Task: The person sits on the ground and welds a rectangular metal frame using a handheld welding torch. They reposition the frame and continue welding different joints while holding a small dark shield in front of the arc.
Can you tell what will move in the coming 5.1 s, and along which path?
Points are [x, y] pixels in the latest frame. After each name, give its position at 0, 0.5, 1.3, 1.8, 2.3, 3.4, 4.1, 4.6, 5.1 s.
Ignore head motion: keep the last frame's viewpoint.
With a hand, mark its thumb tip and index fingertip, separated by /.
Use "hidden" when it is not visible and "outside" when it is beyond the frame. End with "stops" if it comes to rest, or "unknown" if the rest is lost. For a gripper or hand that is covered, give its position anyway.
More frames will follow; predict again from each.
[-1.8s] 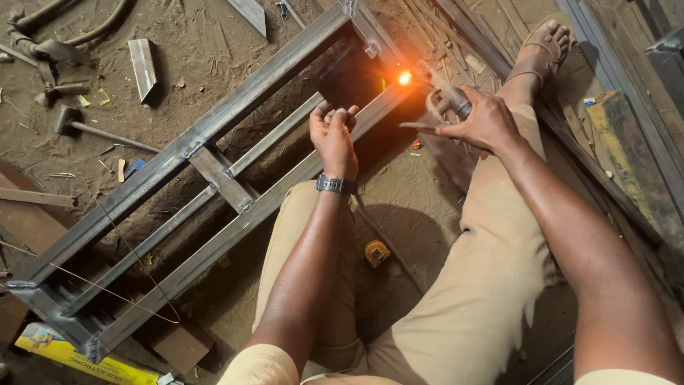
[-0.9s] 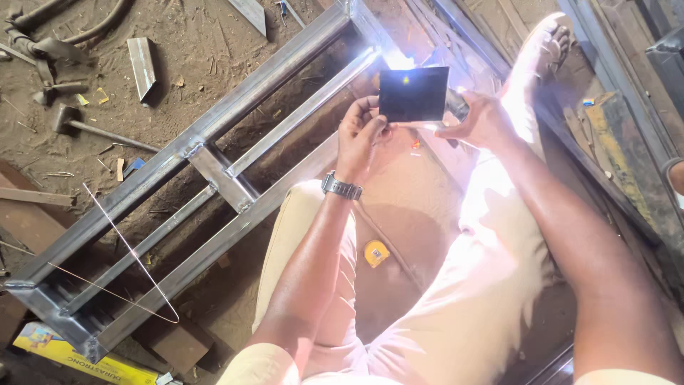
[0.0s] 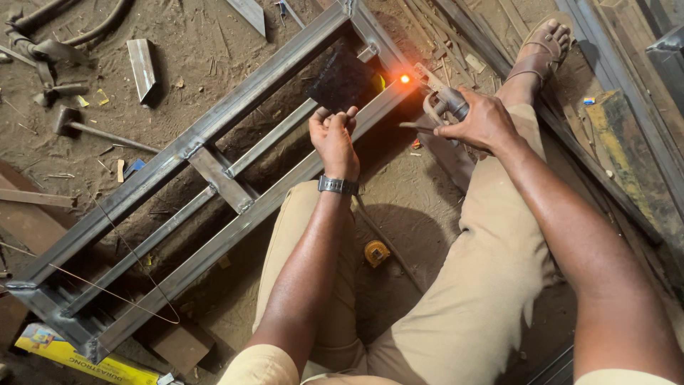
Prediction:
dark welding glass shield: [344, 82] [387, 81] [350, 78] [337, 83] [371, 74] [382, 77] [340, 75] [406, 92] [326, 60]
welding electrode holder with cable: [449, 98] [444, 98] [446, 91] [444, 96] [441, 97] [442, 83] [445, 91] [449, 97] [475, 62]
left hand: [341, 114]/[329, 105] [365, 114]/[359, 98] [344, 113]/[332, 101] [336, 115]/[324, 108] [354, 109]/[348, 96] [362, 107]/[356, 90] [338, 109]/[326, 100] [377, 113]/[379, 96] [320, 94]/[308, 86]
right hand: [437, 132]/[463, 85] [433, 133]/[458, 96] [433, 126]/[456, 80] [434, 131]/[460, 83] [431, 131]/[458, 86] [431, 117]/[451, 73] [434, 127]/[453, 83] [431, 128]/[458, 88] [460, 84]/[470, 70]

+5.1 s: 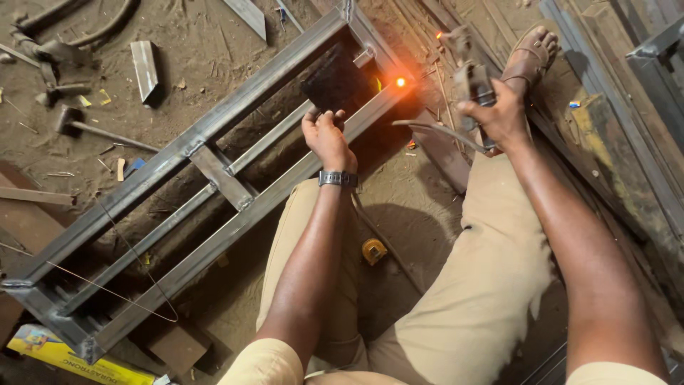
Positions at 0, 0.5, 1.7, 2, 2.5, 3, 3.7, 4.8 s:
dark welding glass shield: [336, 82] [324, 72] [314, 49] [311, 41] [51, 259] outside [210, 333] hidden
welding electrode holder with cable: [476, 83] [610, 91] [564, 82] [558, 119] [529, 220] [484, 211] hidden hidden
left hand: [329, 112]/[318, 106] [314, 102]/[307, 97] [392, 29]/[384, 26] [296, 40]/[292, 33] outside outside [186, 320]/[174, 334] outside
right hand: [461, 103]/[471, 91] [631, 88]/[604, 74] [560, 113]/[590, 95] [553, 148]/[591, 111] [453, 218]/[471, 197] [451, 198]/[486, 178] [301, 185]/[288, 143] [311, 175]/[290, 137]

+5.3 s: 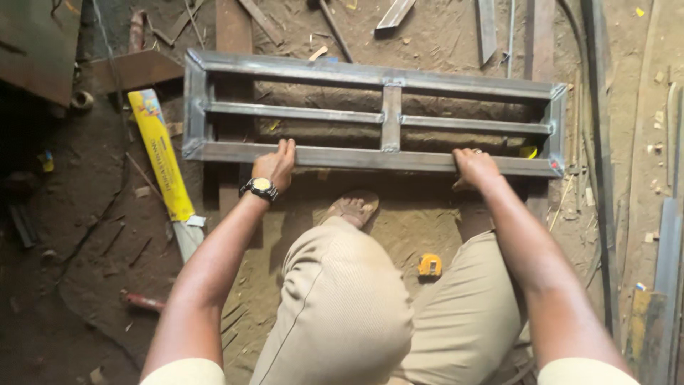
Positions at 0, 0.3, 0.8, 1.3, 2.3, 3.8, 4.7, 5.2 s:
dark welding glass shield: hidden [247, 163] [245, 150] [234, 39] [251, 65] hidden hidden hidden
left hand: [285, 165]/[289, 140] [285, 160]/[286, 152] [270, 147]/[267, 131] [287, 55]/[287, 40] [288, 87]/[286, 75] [170, 256]/[166, 256] [216, 257]/[206, 254] [211, 263]/[201, 264]
right hand: [456, 188]/[458, 156] [462, 170]/[458, 162] [509, 159]/[504, 149] [496, 143]/[498, 129] [468, 180]/[467, 157] [506, 220]/[529, 205] [505, 328]/[531, 332] [513, 328]/[536, 322]

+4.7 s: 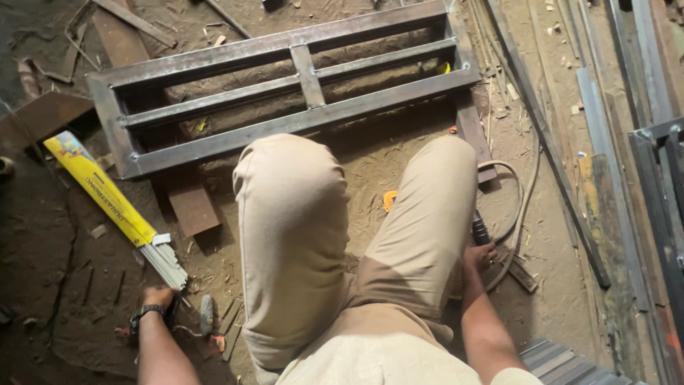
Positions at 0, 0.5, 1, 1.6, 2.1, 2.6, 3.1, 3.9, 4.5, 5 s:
dark welding glass shield: hidden hidden hidden [161, 316] [164, 313] hidden hidden [259, 2] [260, 1] outside
welding electrode holder with cable: [480, 230] [473, 230] [474, 231] [553, 202] [585, 82] [414, 92] [428, 82] [424, 96] [427, 97] [429, 101]
thin grey welding rod: hidden hidden hidden hidden [178, 297] [165, 287] [200, 325] [368, 8] [355, 24] [346, 7]
left hand: [183, 281]/[173, 283] [179, 288]/[170, 292] [173, 284]/[166, 286] [173, 279]/[164, 283] [177, 279]/[168, 278] [183, 301]/[177, 299] [250, 353]/[249, 346] [352, 11]/[325, 14] [339, 24]/[323, 21] [334, 13]/[323, 12]
right hand: [464, 235]/[486, 230] [471, 233]/[487, 220] [468, 230]/[479, 216] [524, 222]/[563, 210] [559, 124]/[591, 88] [408, 117]/[432, 87] [419, 110]/[438, 89] [414, 109]/[416, 102] [418, 112]/[418, 110] [423, 122]/[419, 112]

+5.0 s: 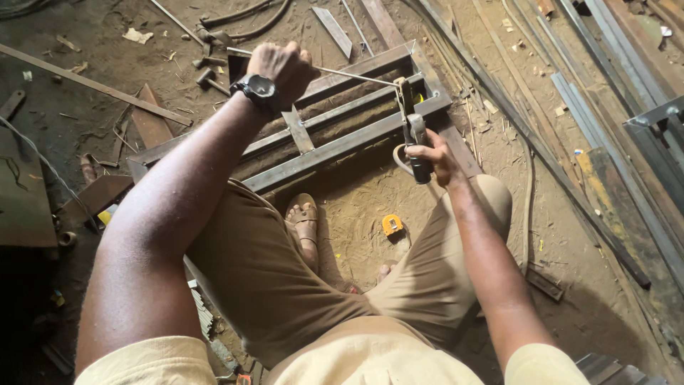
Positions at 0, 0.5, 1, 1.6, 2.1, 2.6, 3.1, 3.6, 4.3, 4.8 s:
dark welding glass shield: [239, 71] [261, 17] [310, 30] outside [267, 21] [406, 22] [480, 77] [476, 79] [460, 67] [362, 21]
welding electrode holder with cable: [414, 128] [452, 130] [502, 121] [483, 105] [489, 90] [483, 97] [486, 106] [490, 115] [485, 104] [485, 97]
thin grey welding rod: [315, 67] [413, 36] [498, 50] [453, 58] [467, 35] [455, 42] [465, 47] [468, 47] [462, 46] [459, 45]
left hand: [306, 75]/[298, 77] [279, 37]/[263, 19] [314, 1]/[310, 10] outside [282, 61]/[257, 46] [380, 71]/[371, 47] [433, 105]/[434, 79] [431, 108]/[431, 85] [423, 96]/[422, 73] [357, 59]/[343, 48]
right hand: [412, 149]/[408, 140] [452, 129]/[444, 134] [472, 133]/[496, 125] [453, 133]/[491, 112] [458, 122]/[507, 90] [454, 126]/[502, 90] [455, 126]/[499, 90] [457, 125]/[506, 87] [456, 127]/[503, 93] [459, 129]/[505, 94]

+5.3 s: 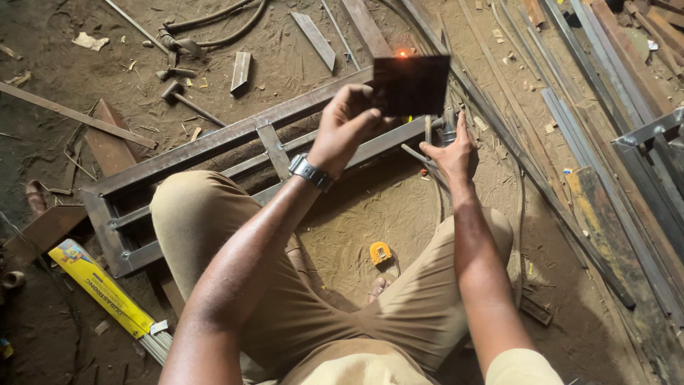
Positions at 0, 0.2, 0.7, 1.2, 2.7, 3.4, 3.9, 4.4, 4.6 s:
dark welding glass shield: [410, 86] [419, 99] [411, 95] [342, 71] [362, 69] [411, 95] [358, 67] [409, 100] [411, 101]
left hand: [375, 111]/[374, 92] [382, 118]/[383, 100] [378, 117]/[377, 97] [332, 99]/[322, 88] [347, 104]/[338, 93] [375, 122]/[373, 106] [346, 102]/[338, 92] [376, 120]/[373, 107] [375, 125]/[375, 108]

